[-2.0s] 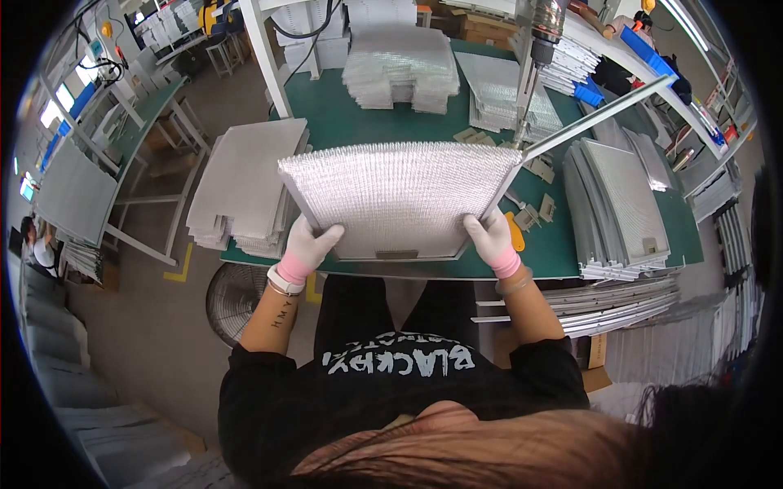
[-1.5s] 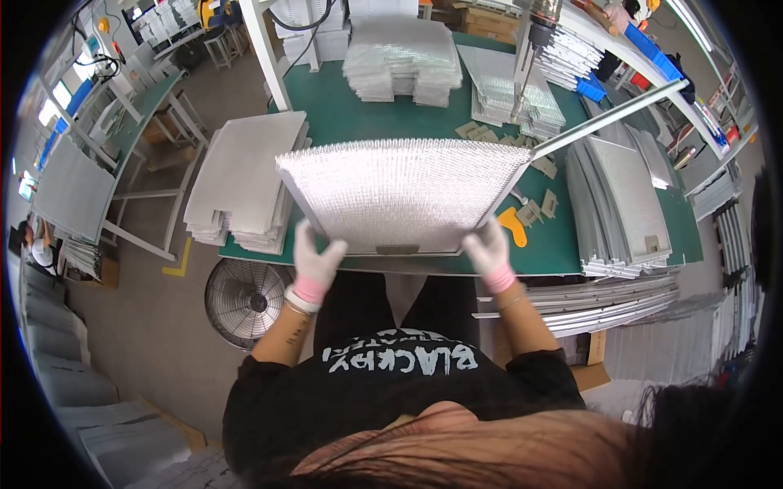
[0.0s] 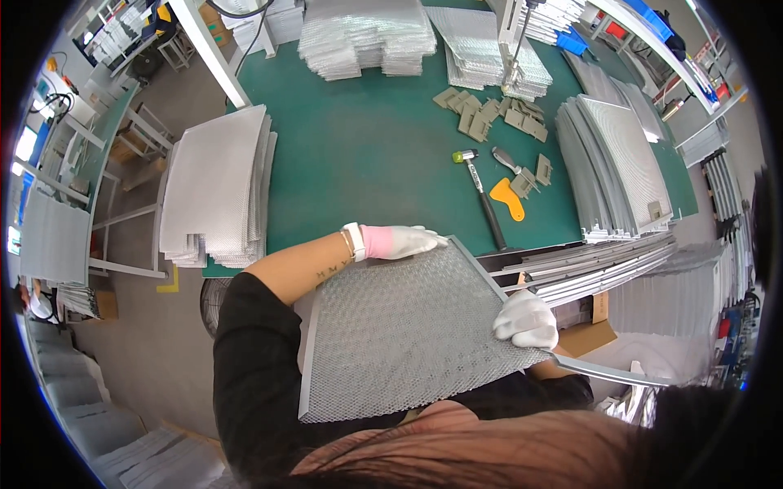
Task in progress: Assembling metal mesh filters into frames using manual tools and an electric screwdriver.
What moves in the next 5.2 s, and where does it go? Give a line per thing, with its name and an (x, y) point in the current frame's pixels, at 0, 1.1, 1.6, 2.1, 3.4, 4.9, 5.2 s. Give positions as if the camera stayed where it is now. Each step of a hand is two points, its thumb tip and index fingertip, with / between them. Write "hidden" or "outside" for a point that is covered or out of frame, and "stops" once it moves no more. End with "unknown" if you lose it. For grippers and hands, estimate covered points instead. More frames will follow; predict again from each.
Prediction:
metal-framed mesh filter: (401, 330) (408, 317) (407, 324) (390, 217) (390, 187) (363, 225) (353, 226)
left hand: (433, 251)/(444, 245) (341, 349)/(357, 342) (329, 273)/(338, 259) (293, 224)/(291, 212) (339, 248)/(313, 232) (298, 196)/(268, 169) (294, 183)/(230, 172)
right hand: (505, 346)/(510, 340) (524, 335)/(521, 317) (512, 347)/(515, 336) (514, 177)/(505, 167) (501, 153)/(506, 166) (429, 181)/(366, 158) (422, 182)/(355, 167)

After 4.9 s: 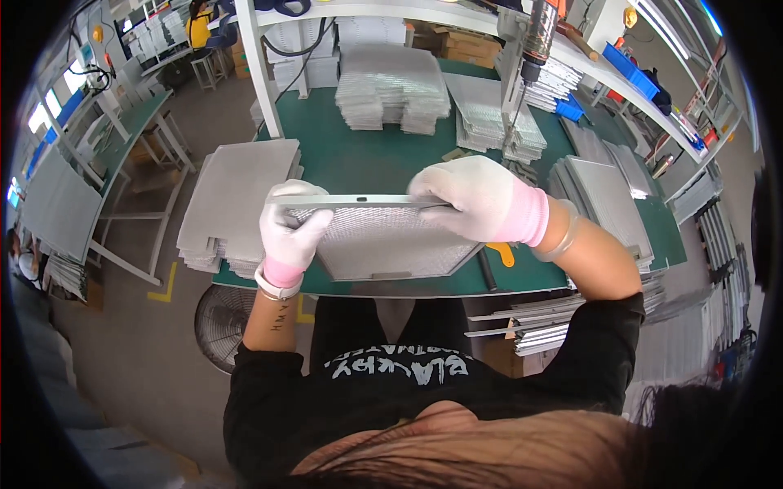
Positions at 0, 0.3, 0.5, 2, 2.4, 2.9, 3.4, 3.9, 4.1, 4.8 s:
metal-framed mesh filter: (385, 238) (378, 238) (376, 237) (371, 200) (371, 201) (365, 205) (371, 196) (370, 192) (365, 192) (322, 163)
small mallet with green tip: (487, 270) (487, 270) (487, 270) (606, 199) (521, 224) (487, 245) stops
orange electric screwdriver with gray screw feeder: (541, 31) (541, 31) (541, 31) (541, 31) (541, 31) (541, 31) (544, 76) (516, 89) (508, 92) (499, 85)
left hand: (333, 213)/(312, 186) (331, 202)/(282, 181) (316, 197)/(297, 175) (474, 211)/(474, 161) (473, 210)/(473, 163) (474, 211)/(453, 219) (480, 201)/(466, 201) (485, 203)/(479, 195) (480, 209)/(472, 204) (469, 206)/(460, 195)
right hand: (440, 209)/(398, 183) (434, 209)/(389, 189) (434, 205)/(390, 184) (590, 241)/(607, 197) (536, 259)/(533, 222) (547, 100)/(583, 74) (557, 27)/(557, 38) (527, 64)/(493, 55) (517, 67)/(466, 33) (507, 94)/(438, 65)

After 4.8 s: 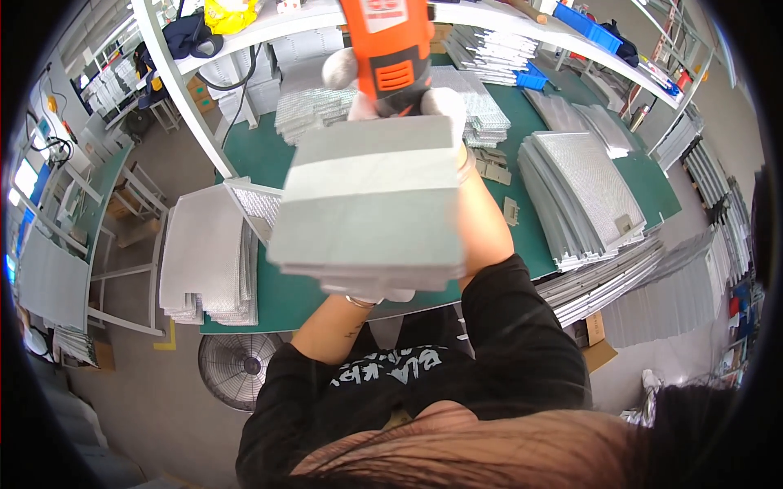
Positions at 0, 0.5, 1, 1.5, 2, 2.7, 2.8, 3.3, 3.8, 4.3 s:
metal-framed mesh filter: (261, 208) (315, 238) (343, 296) (359, 317) (369, 330) (403, 351) (406, 354) (413, 361) (394, 354) (400, 352)
orange electric screwdriver with gray screw feeder: (398, 92) (445, 67) (449, 93) (455, 123) (427, 128) (444, 142) (443, 147) (446, 192) (508, 65) (487, 86)
left hand: (424, 217)/(412, 208) (425, 237)/(421, 226) (341, 382)/(343, 370) (335, 269)/(324, 274) (355, 289)/(339, 285) (385, 346)/(379, 321) (387, 347)/(379, 323) (393, 352)/(380, 338) (379, 334)/(358, 312) (387, 329)/(375, 316)
right hand: (419, 95)/(334, 82) (451, 39)/(427, 33) (458, 39)/(431, 35) (458, 78)/(429, 35) (436, 63)/(424, 68) (463, 65)/(441, 72) (464, 67)/(439, 67) (488, 105)/(446, 93) (495, 5)/outside (412, 328)/(399, 280)

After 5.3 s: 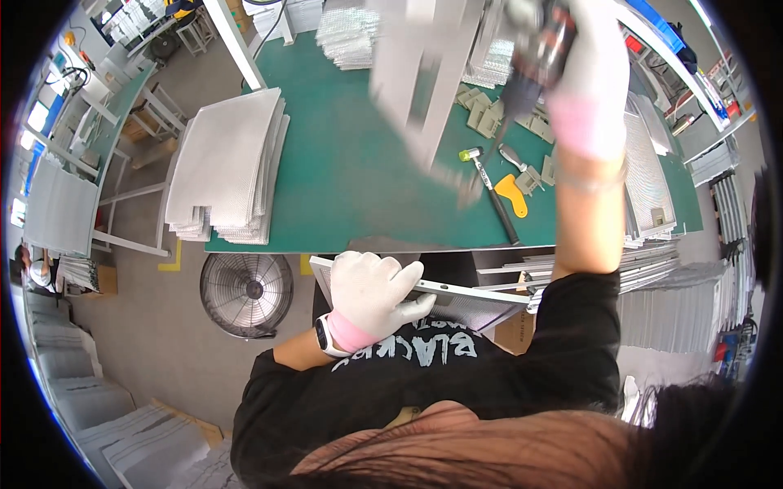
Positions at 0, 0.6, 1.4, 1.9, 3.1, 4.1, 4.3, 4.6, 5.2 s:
metal-framed mesh filter: (438, 306) (443, 306) (454, 316) (411, 260) (640, 165) (641, 174) stops
orange electric screwdriver with gray screw feeder: (544, 46) (536, 139) (515, 193) (590, 27) outside stops
fine notched mesh sheet: (224, 153) (224, 153) (224, 153) (224, 153) (224, 153) (228, 153) (220, 153) (193, 133) (380, 174)
left hand: (424, 293)/(415, 275) (429, 289)/(418, 276) (445, 303)/(457, 279) (419, 209)/(401, 198) (258, 204)/(220, 183) (256, 207)/(219, 185) (236, 203)/(206, 183) (183, 189)/(170, 177) (407, 119)/(397, 103)
right hand: outside (564, 62)/(554, 59) (535, 157)/(495, 100) outside (668, 256)/(675, 239) (603, 219)/(613, 205) (555, 217)/(564, 201) (532, 223)/(538, 207) (421, 191)/(419, 166)

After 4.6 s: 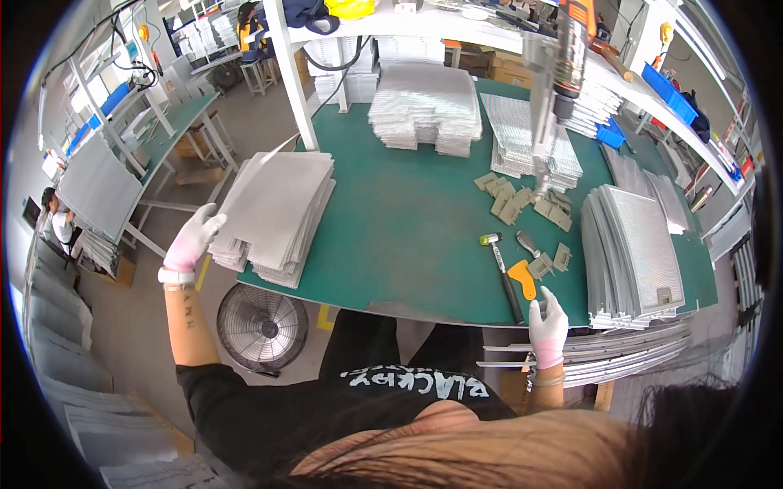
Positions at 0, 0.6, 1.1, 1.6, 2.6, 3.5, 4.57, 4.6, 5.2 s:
fine notched mesh sheet: (251, 177) (405, 248) (409, 243) stops
corrugated notched mesh sheet: (425, 94) (425, 94) (425, 94) (436, 91) (435, 97) (429, 105) (448, 123) (442, 118) (414, 222)
left hand: (233, 222)/(221, 208) (434, 203)/(427, 187) (413, 111)/(394, 107) (414, 114)/(389, 101) (414, 115)/(390, 111) (392, 90)/(385, 89) (409, 136)/(401, 134) (393, 133)/(384, 132) (366, 255)/(347, 223)
right hand: (536, 304)/(544, 289) (440, 268)/(441, 246) (437, 272)/(438, 249) (435, 271)/(437, 248) (434, 269)/(436, 248) (432, 268)/(434, 247) (490, 151)/(499, 132) (486, 148)/(497, 123) (450, 283)/(464, 258)

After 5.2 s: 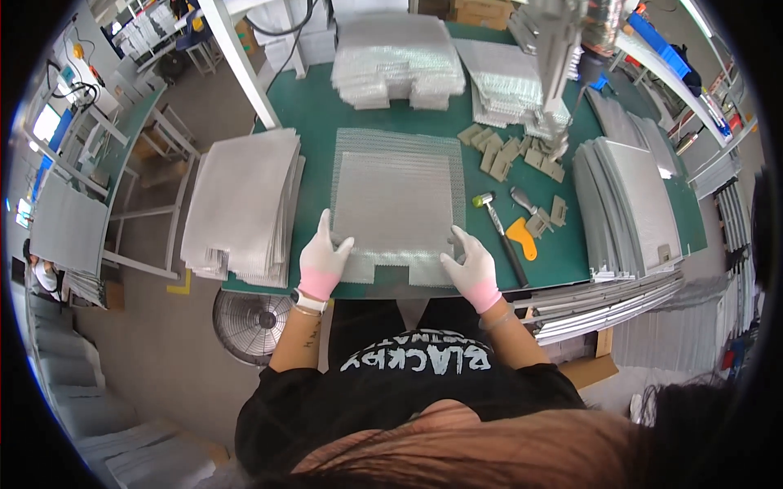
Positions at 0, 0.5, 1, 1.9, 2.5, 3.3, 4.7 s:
corrugated notched mesh sheet: (398, 198) (394, 215) (394, 217) (404, 215) (404, 215) (404, 215) hidden
shiny notched mesh sheet: (508, 73) (508, 73) (508, 73) (532, 81) (426, 57) (419, 107) (399, 202)
left hand: (351, 239)/(323, 208) (352, 244)/(329, 216) (352, 245)/(328, 218) (361, 263)/(353, 232) (401, 160)/(421, 143) (404, 149)/(400, 153) (372, 254)/(342, 223)
right hand: (446, 255)/(456, 226) (437, 259)/(447, 234) (436, 259)/(447, 233) (490, 104)/(498, 99) (455, 134)/(454, 118) (494, 102)/(509, 74) (448, 254)/(470, 214)

